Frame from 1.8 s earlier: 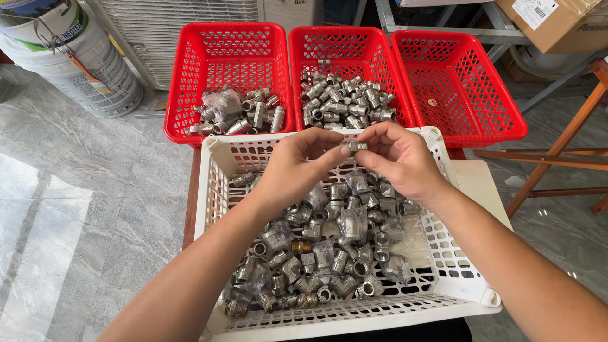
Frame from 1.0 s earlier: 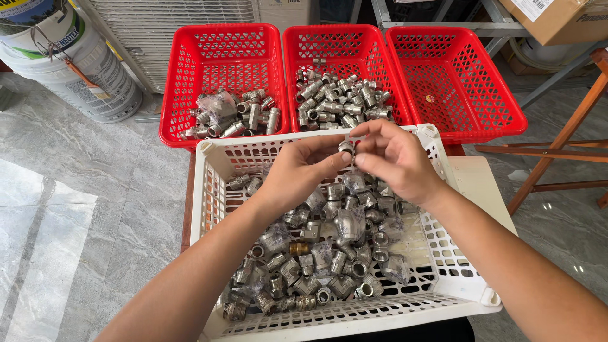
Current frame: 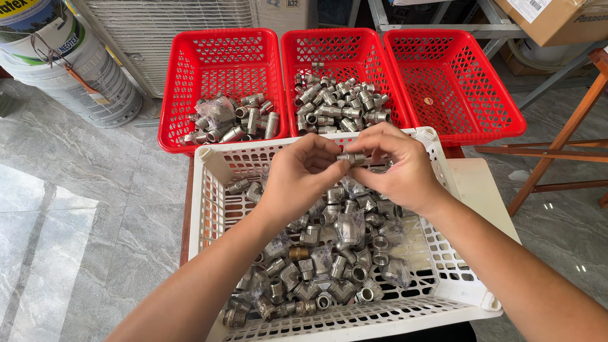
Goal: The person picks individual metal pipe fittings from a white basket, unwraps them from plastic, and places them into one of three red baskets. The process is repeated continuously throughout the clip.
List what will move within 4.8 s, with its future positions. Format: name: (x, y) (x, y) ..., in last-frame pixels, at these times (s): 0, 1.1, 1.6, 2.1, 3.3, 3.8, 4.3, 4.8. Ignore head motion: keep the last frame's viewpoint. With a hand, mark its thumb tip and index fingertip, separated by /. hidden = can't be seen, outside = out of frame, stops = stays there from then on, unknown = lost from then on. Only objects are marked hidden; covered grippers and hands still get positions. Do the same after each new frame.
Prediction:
small silver threaded pipe fitting: (351, 159) (343, 133) hidden hidden hidden hidden hidden hidden
small silver threaded pipe fitting: hidden hidden (224, 256) (221, 249) (342, 157) (340, 155) (345, 159) (345, 150)
left hand: (349, 166)/(340, 155) (335, 142)/(338, 126) (278, 165)/(281, 156) (257, 178)/(262, 161) (337, 160)/(336, 152) (340, 163)/(336, 149) (344, 162)/(339, 157) (342, 167)/(338, 141)
right hand: (343, 169)/(348, 148) (347, 142)/(350, 127) (284, 200)/(281, 199) (229, 265)/(228, 240) (341, 169)/(342, 149) (345, 165)/(344, 150) (338, 168)/(343, 152) (339, 173)/(347, 140)

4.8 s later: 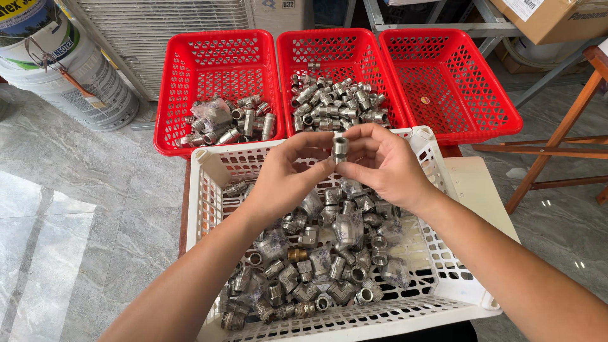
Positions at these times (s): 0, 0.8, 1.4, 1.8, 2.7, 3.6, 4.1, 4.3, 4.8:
small silver threaded pipe fitting: (340, 147) (339, 150) (342, 151) (341, 162) (343, 156) (329, 105) hidden hidden hidden
small silver threaded pipe fitting: (255, 258) (255, 258) (255, 258) (255, 258) (255, 258) (255, 258) (255, 258) (255, 258) (344, 150)
left hand: (338, 165)/(334, 139) (336, 158)/(331, 142) (337, 156)/(331, 138) (344, 167)/(340, 153) (337, 164)/(337, 149) (326, 116)/(330, 102) (266, 177)/(270, 169) (260, 189)/(265, 181) (341, 157)/(340, 158)
right hand: (335, 170)/(343, 138) (339, 160)/(342, 145) (340, 161)/(344, 143) (338, 173)/(343, 147) (340, 173)/(344, 149) (333, 109)/(337, 95) (266, 273)/(252, 256) (257, 272)/(250, 258) (344, 164)/(341, 147)

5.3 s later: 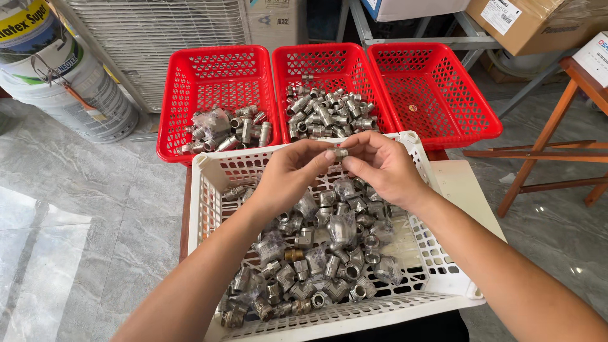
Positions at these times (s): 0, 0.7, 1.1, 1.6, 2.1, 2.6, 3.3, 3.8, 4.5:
small silver threaded pipe fitting: (339, 153) (340, 155) (341, 154) (338, 157) (342, 170) (341, 156) (338, 158) (333, 98) hidden
left hand: (332, 155)/(331, 148) (338, 163)/(336, 146) (333, 159)/(340, 157) (347, 175)/(337, 146) (345, 181)/(346, 160) (337, 159)/(334, 153) (338, 166)/(337, 150) (326, 108)/(330, 93) (227, 226)/(242, 224)
right hand: (344, 162)/(341, 146) (340, 164)/(341, 150) (339, 166)/(342, 151) (342, 164)/(341, 149) (338, 176)/(349, 146) (339, 168)/(339, 149) (339, 170)/(341, 150) (335, 109)/(337, 92) (264, 264)/(265, 252)

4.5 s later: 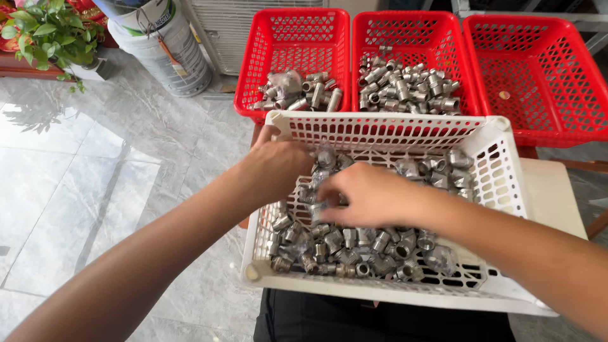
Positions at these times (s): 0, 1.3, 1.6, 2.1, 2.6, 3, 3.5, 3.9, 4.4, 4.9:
small silver threaded pipe fitting: (318, 211) (411, 121) (414, 122) (417, 130) (418, 119) (414, 124) (417, 130) (415, 125) (414, 137) (416, 121)
left hand: (288, 178)/(302, 178) (406, 127)/(406, 115) (408, 121)/(407, 116) (415, 127)/(411, 125) (411, 131)/(416, 97) (417, 134)/(411, 111) (419, 130)/(410, 114) (420, 145)/(417, 102) (419, 147)/(425, 123) (412, 127)/(407, 115)
right hand: (321, 216)/(322, 206) (410, 134)/(414, 112) (409, 133)/(414, 114) (401, 140)/(408, 120) (412, 137)/(422, 107) (411, 135)/(417, 113) (403, 140)/(412, 119) (412, 140)/(417, 111) (407, 152)/(412, 124) (416, 136)/(421, 115)

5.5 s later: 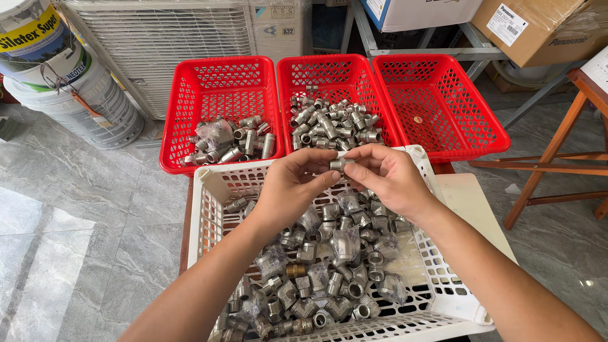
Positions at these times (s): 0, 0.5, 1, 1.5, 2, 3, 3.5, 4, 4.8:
small silver threaded pipe fitting: (341, 165) (343, 147) (334, 114) hidden hidden hidden hidden hidden hidden
small silver threaded pipe fitting: hidden hidden hidden (238, 293) (277, 250) (342, 167) stops
left hand: (341, 177)/(336, 157) (339, 155)/(340, 139) (324, 123)/(327, 114) (264, 222)/(267, 219) (273, 213)/(273, 215) (340, 171)/(339, 159) (338, 168)/(338, 161) (341, 174)/(339, 163) (338, 184)/(342, 155)
right hand: (347, 169)/(346, 158) (350, 159)/(351, 140) (353, 120)/(347, 110) (238, 305)/(243, 287) (283, 264)/(273, 235) (346, 171)/(345, 161) (343, 175)/(344, 157) (341, 178)/(347, 157) (341, 185)/(346, 155)

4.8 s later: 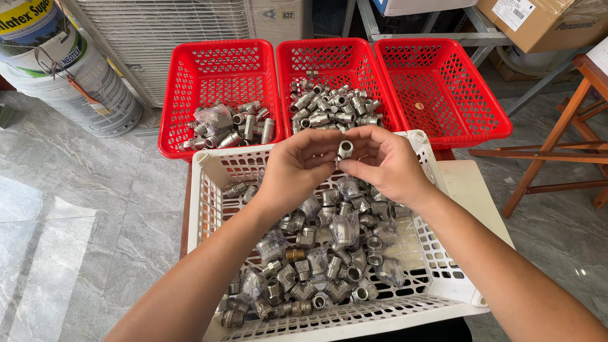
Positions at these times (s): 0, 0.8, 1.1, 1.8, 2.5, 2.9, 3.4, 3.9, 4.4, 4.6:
small silver threaded pipe fitting: (345, 150) (342, 145) (342, 146) (362, 92) hidden hidden hidden hidden hidden hidden
small silver threaded pipe fitting: (220, 265) (220, 265) (220, 265) (220, 265) (220, 265) (228, 265) (332, 170) (336, 164) stops
left hand: (337, 166)/(342, 136) (349, 158)/(339, 138) (343, 154)/(338, 140) (357, 101)/(363, 87) (264, 197)/(268, 193) (256, 196)/(258, 194) (306, 171)/(310, 166) (333, 162)/(331, 156) (337, 169)/(335, 151) (334, 165)/(335, 153)
right hand: (340, 167)/(345, 137) (347, 153)/(346, 141) (343, 158)/(347, 137) (366, 102)/(367, 87) (286, 228)/(278, 224) (225, 282)/(227, 259) (329, 186)/(331, 158) (338, 165)/(341, 153) (345, 164)/(343, 155) (343, 170)/(344, 151)

